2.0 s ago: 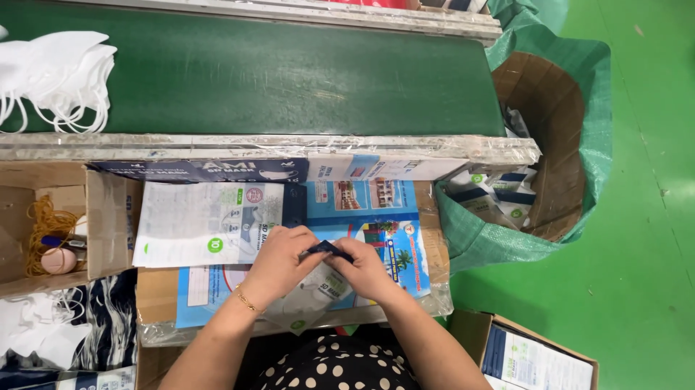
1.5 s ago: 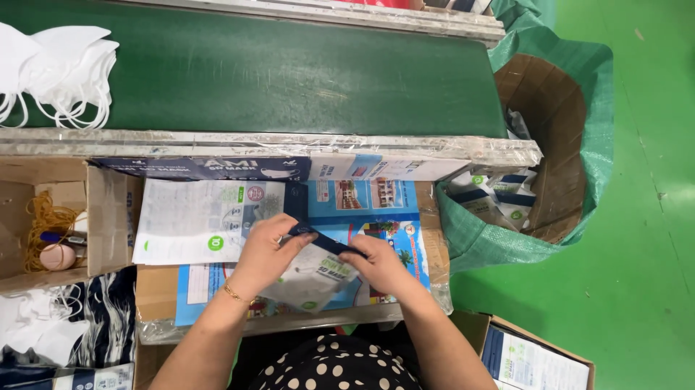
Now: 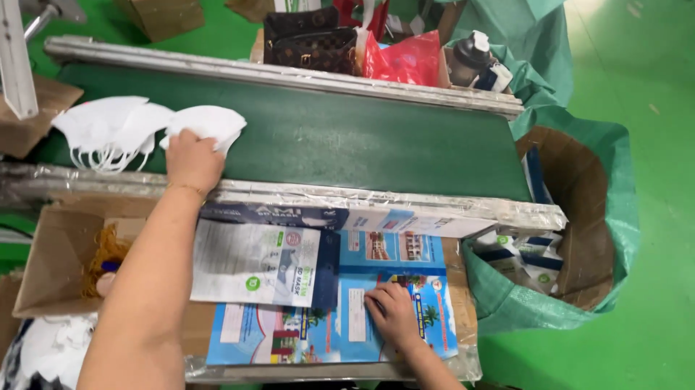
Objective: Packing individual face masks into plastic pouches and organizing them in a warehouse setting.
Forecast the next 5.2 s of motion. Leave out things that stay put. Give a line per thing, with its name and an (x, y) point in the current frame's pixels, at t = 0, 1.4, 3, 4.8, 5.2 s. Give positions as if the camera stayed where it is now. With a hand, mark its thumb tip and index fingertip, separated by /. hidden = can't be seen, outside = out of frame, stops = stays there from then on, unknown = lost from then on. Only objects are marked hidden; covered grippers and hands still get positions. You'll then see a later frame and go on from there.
white and navy mask pouch: (264, 265) (264, 265) (298, 266) (321, 314) (484, 196)
stack of white face masks: (206, 127) (368, 292) (385, 298) hidden hidden
left hand: (217, 151)/(213, 142) (351, 306)/(358, 271) (321, 301)/(318, 297) (313, 307)/(306, 300) (283, 264)/(274, 242)
right hand: (367, 301)/(369, 295) (355, 314)/(368, 278) (360, 301)/(367, 289) (344, 334)/(346, 326) (474, 238)/(459, 238)

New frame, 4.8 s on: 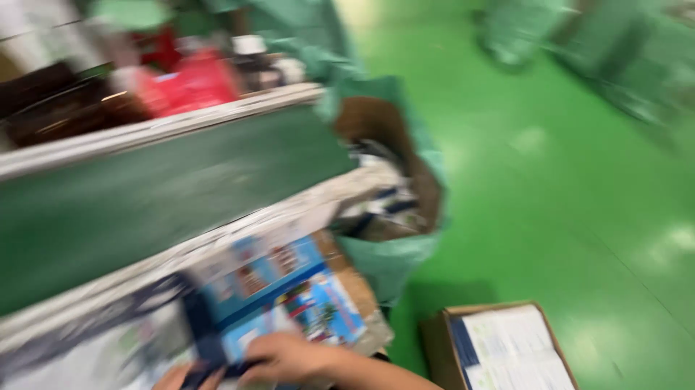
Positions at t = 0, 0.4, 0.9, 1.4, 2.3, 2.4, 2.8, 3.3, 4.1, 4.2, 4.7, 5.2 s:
white and navy mask pouch: (212, 378) (313, 179) (343, 150) hidden hidden hidden hidden hidden hidden hidden hidden hidden
white and navy mask pouch: (125, 349) (125, 349) (125, 349) (125, 349) (125, 349) (125, 349) (125, 349) (105, 376) (200, 379) (200, 384) (207, 376) (211, 379)
stack of white face masks: outside outside outside (163, 296) (252, 338) (256, 337) (286, 306) (252, 360) (262, 347) (263, 341) (257, 337) hidden
left hand: (219, 370)/(207, 368) (122, 363)/(97, 346) outside (131, 325)/(144, 303) (247, 363)/(245, 315) (235, 363)/(241, 321) (200, 339)/(186, 319) (203, 328)/(193, 333) (223, 336)/(223, 333) (218, 336)/(220, 335) (209, 335)/(208, 339) (198, 342)/(194, 344)
right hand: (250, 379)/(250, 369) (325, 219)/(314, 225) (266, 314)/(265, 309) (260, 296)/(245, 280) (254, 359)/(235, 327) (259, 349)/(245, 335) (294, 299)/(294, 295) (255, 358)/(250, 339) (254, 367)/(248, 354) (254, 367)/(244, 355) (263, 360)/(247, 352) (247, 369)/(244, 350)

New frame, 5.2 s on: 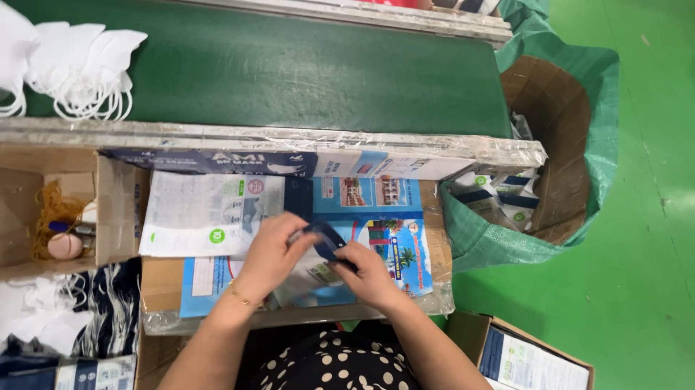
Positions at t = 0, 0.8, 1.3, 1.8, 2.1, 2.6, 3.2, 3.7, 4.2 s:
white and navy mask pouch: (307, 265) (432, 136) hidden hidden hidden hidden hidden hidden hidden
stack of white face masks: (89, 65) (89, 65) (92, 48) (307, 224) (312, 231) (274, 203) (334, 236) (337, 246) (471, 271)
left hand: (307, 230)/(303, 230) (201, 124)/(171, 90) (104, 85)/(103, 69) (276, 232)/(293, 220) (285, 238)/(298, 226) (260, 232)/(269, 210) (309, 251)/(292, 199) (321, 255)/(332, 225) (287, 223)/(282, 200)
right hand: (329, 272)/(332, 255) (412, 206)/(409, 198) (362, 235)/(364, 227) (386, 221)/(349, 195) (364, 239)/(344, 225) (393, 232)/(377, 231) (342, 248)/(345, 230) (331, 266)/(339, 228) (399, 245)/(390, 244)

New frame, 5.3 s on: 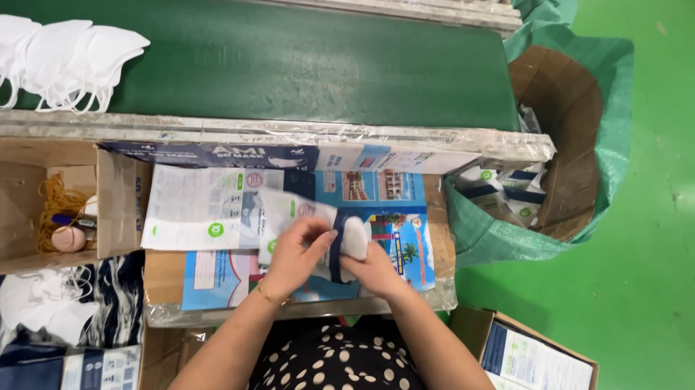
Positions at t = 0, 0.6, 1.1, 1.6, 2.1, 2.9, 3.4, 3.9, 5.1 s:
white and navy mask pouch: (304, 236) (314, 262) (317, 278) (434, 145) (536, 185) stops
white and navy mask pouch: (217, 208) (217, 208) (217, 208) (217, 208) (217, 208) (217, 208) (217, 208) (217, 208) (282, 230)
stack of white face masks: (91, 61) (91, 61) (91, 61) (91, 61) (102, 50) (351, 231) (356, 240) (362, 249) (331, 244)
left hand: (334, 238)/(332, 241) (320, 223)/(310, 215) (328, 251)/(319, 247) (228, 156)/(215, 134) (100, 77)/(96, 74) (329, 246)/(338, 234) (337, 258)/(354, 213) (341, 260)/(356, 234) (328, 244)/(320, 237)
right hand: (342, 260)/(336, 254) (338, 265)/(341, 247) (337, 254)/(335, 247) (431, 197)/(417, 200) (367, 235)/(368, 231) (373, 250)/(382, 206) (351, 257)/(363, 221) (357, 266)/(354, 251) (337, 252)/(342, 235)

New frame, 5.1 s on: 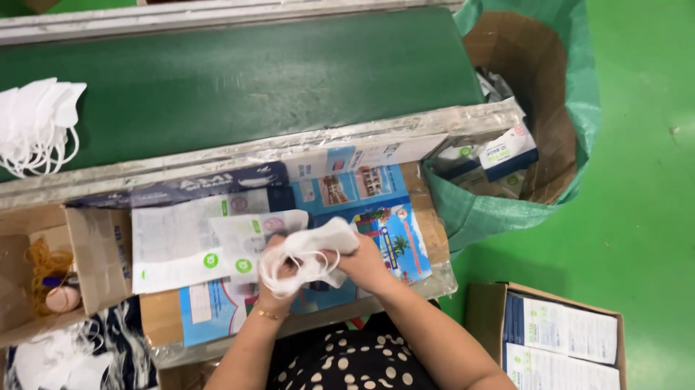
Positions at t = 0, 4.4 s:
white and navy mask pouch: (258, 247) (375, 47)
right hand: (322, 257)/(324, 239) (341, 112)/(336, 109)

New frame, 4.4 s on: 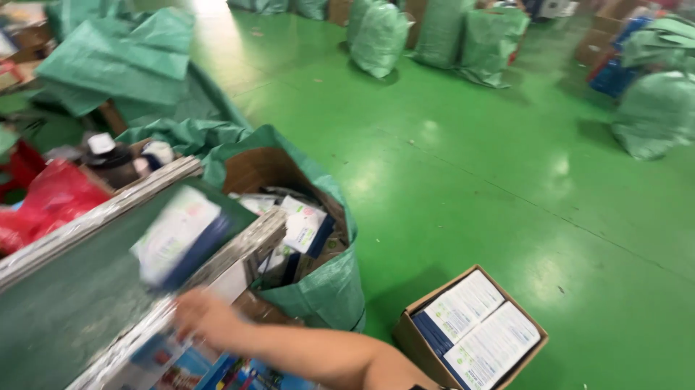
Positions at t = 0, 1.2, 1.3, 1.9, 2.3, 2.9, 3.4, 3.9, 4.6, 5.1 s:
white and navy mask pouch: (181, 238) (202, 219) stops
stack of white face masks: hidden outside outside outside outside outside outside outside (306, 334) outside
right hand: (182, 309)/(177, 309) (87, 353)/(99, 356) (87, 355)/(98, 355) (90, 347)/(95, 344) (81, 355)/(92, 348) outside outside outside (258, 371)/(249, 366) outside

